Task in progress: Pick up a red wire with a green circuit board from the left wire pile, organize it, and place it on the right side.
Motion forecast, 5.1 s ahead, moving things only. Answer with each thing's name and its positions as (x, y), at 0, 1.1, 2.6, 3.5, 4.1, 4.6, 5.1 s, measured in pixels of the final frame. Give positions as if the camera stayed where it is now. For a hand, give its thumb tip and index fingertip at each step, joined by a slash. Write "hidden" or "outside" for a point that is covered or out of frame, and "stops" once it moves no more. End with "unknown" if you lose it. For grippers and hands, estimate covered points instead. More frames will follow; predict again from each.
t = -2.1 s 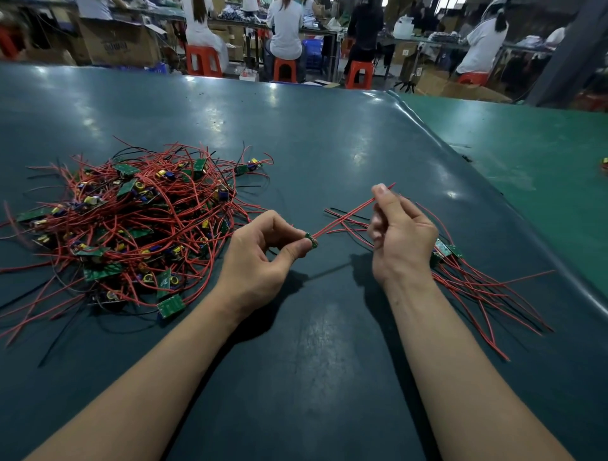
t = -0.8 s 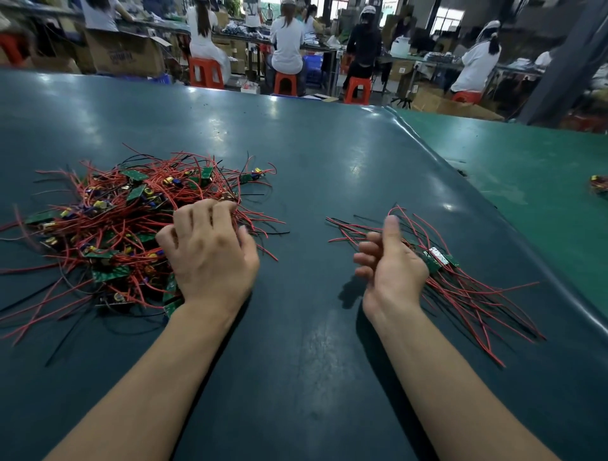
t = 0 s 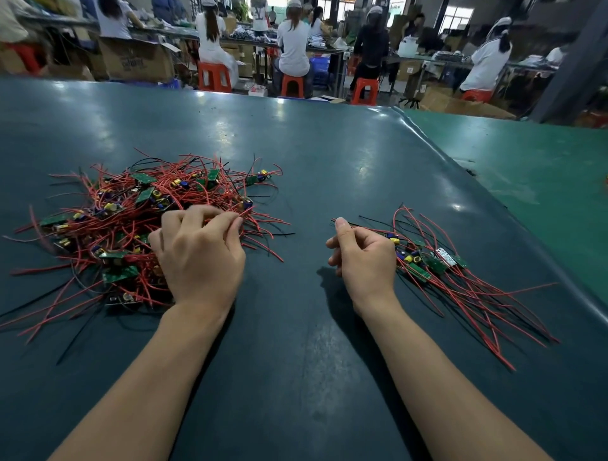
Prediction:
green circuit board with red wires: hidden (281, 206) (288, 223) (306, 276) (294, 267) (291, 280) (296, 259)
left hand: (234, 217)/(232, 214) (280, 212)/(275, 193) (262, 207)/(277, 212) (317, 250)/(329, 255) (306, 247)/(320, 253) (312, 259)/(325, 266) (300, 240)/(313, 243)
right hand: (340, 219)/(330, 248) (318, 213)/(297, 240) (319, 242)/(315, 223) (310, 228)/(305, 241) (343, 211)/(330, 222) (361, 211)/(343, 223) (325, 217)/(310, 233)

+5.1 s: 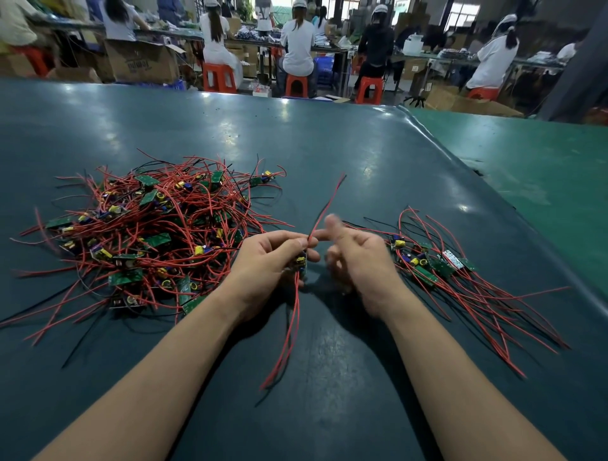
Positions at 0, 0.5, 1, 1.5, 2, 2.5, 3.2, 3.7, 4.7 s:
green circuit board with red wires: (300, 261) (303, 282) (309, 266) (311, 267) (303, 272) (301, 223) (308, 233) (310, 240) (412, 252)
left hand: (305, 242)/(317, 245) (322, 260)/(331, 270) (316, 244)/(322, 243) (321, 255)/(321, 253) (311, 258)/(323, 254) (297, 238)/(288, 221) (308, 248)/(283, 236) (299, 229)/(291, 235) (262, 252)/(244, 252)
right hand: (330, 219)/(315, 235) (353, 217)/(346, 227) (321, 226)/(313, 237) (318, 231)/(310, 239) (374, 215)/(372, 217) (313, 225)/(307, 228) (391, 202)/(388, 204) (293, 253)/(300, 238) (344, 218)/(331, 239)

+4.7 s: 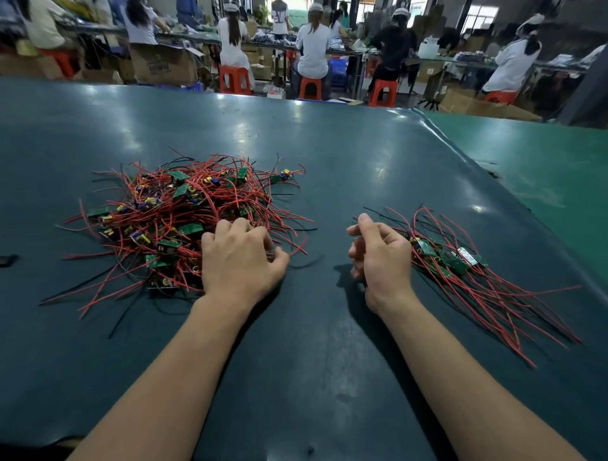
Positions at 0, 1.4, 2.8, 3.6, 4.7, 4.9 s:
green circuit board with red wires: hidden (368, 234) (344, 246) (341, 258) (326, 215) (333, 218)
left hand: (283, 244)/(266, 244) (277, 224)/(271, 210) (346, 247)/(331, 251) (346, 263)/(326, 263) (328, 224)/(331, 211) (334, 230)/(335, 216)
right hand: (361, 214)/(349, 233) (365, 219)/(372, 211) (348, 221)/(335, 232) (398, 207)/(393, 224) (329, 233)/(323, 219) (343, 221)/(334, 224)

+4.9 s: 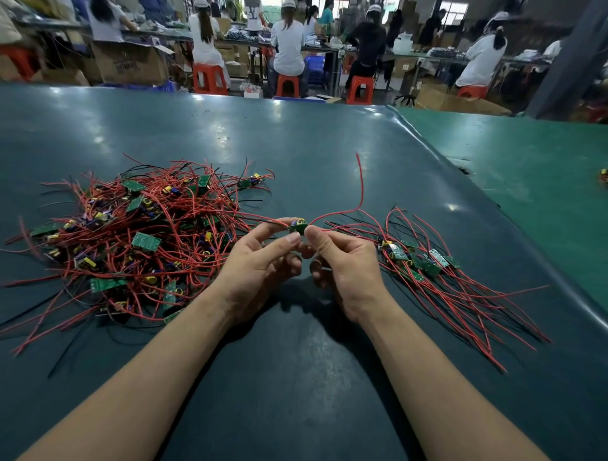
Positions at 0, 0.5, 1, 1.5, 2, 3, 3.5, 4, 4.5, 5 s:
green circuit board with red wires: (298, 227) (299, 234) (310, 241) (309, 245) (308, 245) (315, 252) (295, 232) (297, 233) (312, 250) (287, 223)
left hand: (299, 240)/(301, 224) (303, 244)/(293, 226) (316, 253)/(308, 245) (316, 257)/(308, 248) (311, 256)/(308, 252) (316, 264)/(313, 256) (306, 248)/(296, 238) (303, 245)/(294, 234) (317, 266)/(308, 254) (277, 219)/(285, 228)
right hand: (308, 231)/(299, 234) (306, 228)/(300, 240) (327, 218)/(323, 230) (360, 209)/(352, 215) (352, 213)/(351, 210) (368, 207)/(360, 231) (376, 201)/(356, 213) (360, 210)/(348, 217) (363, 212)/(349, 216) (314, 239)/(316, 223)

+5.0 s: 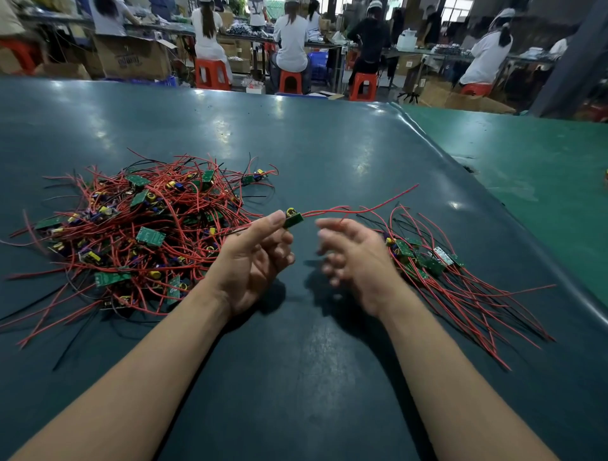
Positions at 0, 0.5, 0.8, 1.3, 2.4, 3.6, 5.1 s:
green circuit board with red wires: (292, 219) (289, 215) (309, 241) hidden hidden hidden hidden
left hand: (282, 214)/(290, 224) (280, 209)/(291, 221) (302, 224)/(297, 249) (266, 228)/(262, 229) (234, 231)/(229, 217) (250, 232)/(231, 225) (310, 239)/(307, 224)
right hand: (318, 235)/(320, 220) (302, 237)/(301, 223) (297, 247)/(296, 238) (364, 212)/(346, 231) (338, 219)/(326, 234) (336, 221)/(325, 233) (313, 226)/(320, 234)

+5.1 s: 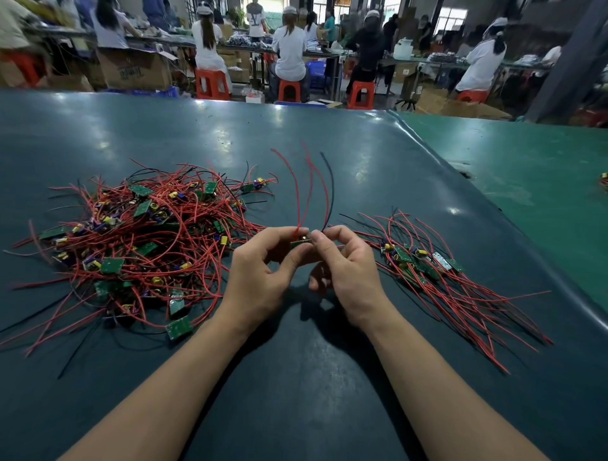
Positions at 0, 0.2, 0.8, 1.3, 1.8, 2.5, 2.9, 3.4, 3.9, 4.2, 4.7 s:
green circuit board with red wires: (302, 240) (303, 243) (299, 245) (300, 249) (297, 249) (283, 236) (309, 272) (308, 267) (306, 294) (301, 292) (303, 270)
left hand: (310, 246)/(306, 231) (304, 251)/(307, 230) (308, 249)/(304, 235) (308, 253)/(303, 238) (305, 253)/(299, 238) (280, 220)/(291, 221) (320, 250)/(335, 268) (316, 251)/(330, 270) (317, 281)/(326, 305) (313, 280)/(324, 302) (316, 262)/(325, 279)
right hand: (312, 233)/(319, 241) (321, 230)/(312, 232) (341, 221)/(334, 227) (371, 217)/(355, 228) (375, 216)/(360, 225) (341, 232)/(340, 235) (324, 236)/(313, 250) (316, 240)/(305, 245) (362, 220)/(362, 239) (374, 209)/(360, 225) (318, 235)/(310, 250)

